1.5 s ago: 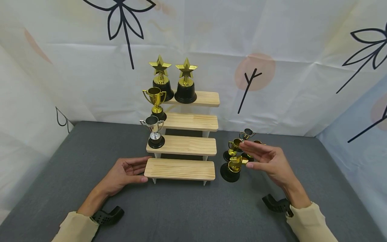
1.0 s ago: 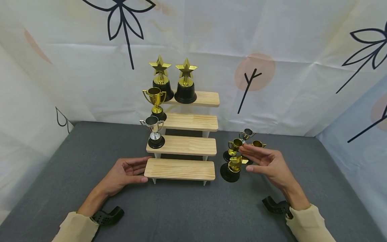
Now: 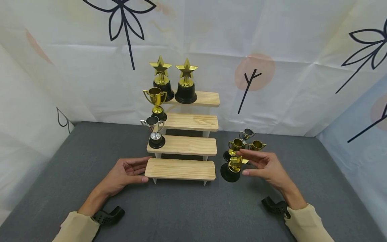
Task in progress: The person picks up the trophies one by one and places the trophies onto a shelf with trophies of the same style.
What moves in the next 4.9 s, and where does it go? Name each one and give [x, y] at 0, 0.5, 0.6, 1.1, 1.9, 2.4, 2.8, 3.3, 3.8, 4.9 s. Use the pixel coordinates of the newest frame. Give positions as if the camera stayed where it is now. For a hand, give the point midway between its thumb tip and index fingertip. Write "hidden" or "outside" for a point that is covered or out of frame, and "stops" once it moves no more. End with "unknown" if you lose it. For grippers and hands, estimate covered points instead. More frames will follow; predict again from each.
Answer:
right hand: [242, 162] [238, 164] [237, 165] [236, 166] [233, 170] [231, 170] [230, 170] [230, 171] [230, 170] [233, 167]

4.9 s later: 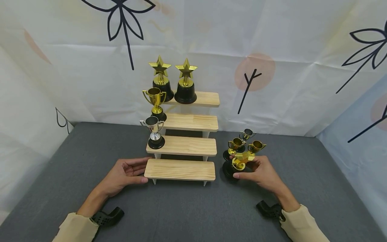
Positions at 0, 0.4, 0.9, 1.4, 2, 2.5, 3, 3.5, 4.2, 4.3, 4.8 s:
gold star trophy with black base: [237, 165] [239, 165] [242, 162] [246, 160] [250, 157] [253, 155] [255, 149] [254, 145] [246, 138] [246, 138] [242, 132]
right hand: [233, 167] [235, 165] [238, 162] [241, 161] [245, 159] [248, 154] [250, 150] [248, 145] [241, 139] [241, 138] [236, 133]

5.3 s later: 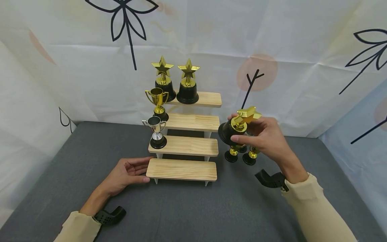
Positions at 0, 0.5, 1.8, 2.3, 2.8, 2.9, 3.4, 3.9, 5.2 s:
gold star trophy with black base: [237, 126] [233, 120] [223, 110] [222, 106] [220, 102] [219, 102] [216, 99] [215, 96] [215, 88]
right hand: [232, 128] [227, 122] [218, 113] [216, 109] [214, 106] [214, 105] [210, 104] [209, 103] [209, 95]

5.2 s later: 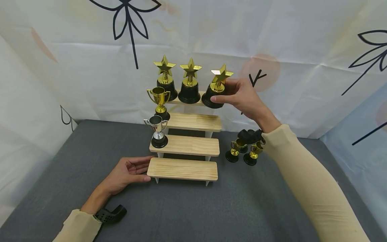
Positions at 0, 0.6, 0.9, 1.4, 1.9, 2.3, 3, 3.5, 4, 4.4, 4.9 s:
right hand: [211, 94] [212, 92] [211, 91] [210, 90] [210, 91] [209, 91] [209, 90] [209, 91] [211, 89] [217, 88] [221, 91]

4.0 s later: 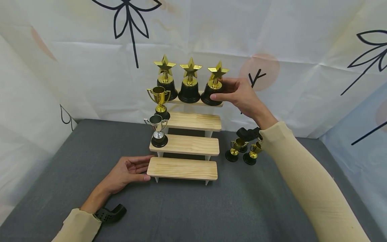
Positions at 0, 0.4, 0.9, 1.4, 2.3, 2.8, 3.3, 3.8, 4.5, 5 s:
right hand: [211, 89] [217, 88] [221, 91] [226, 95] [235, 107] [235, 113] [236, 121] [238, 128] [242, 136] [244, 139]

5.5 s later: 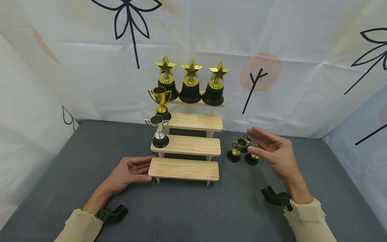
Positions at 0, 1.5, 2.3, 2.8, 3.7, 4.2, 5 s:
right hand: [252, 139] [269, 140] [263, 147] [258, 153] [254, 155] stops

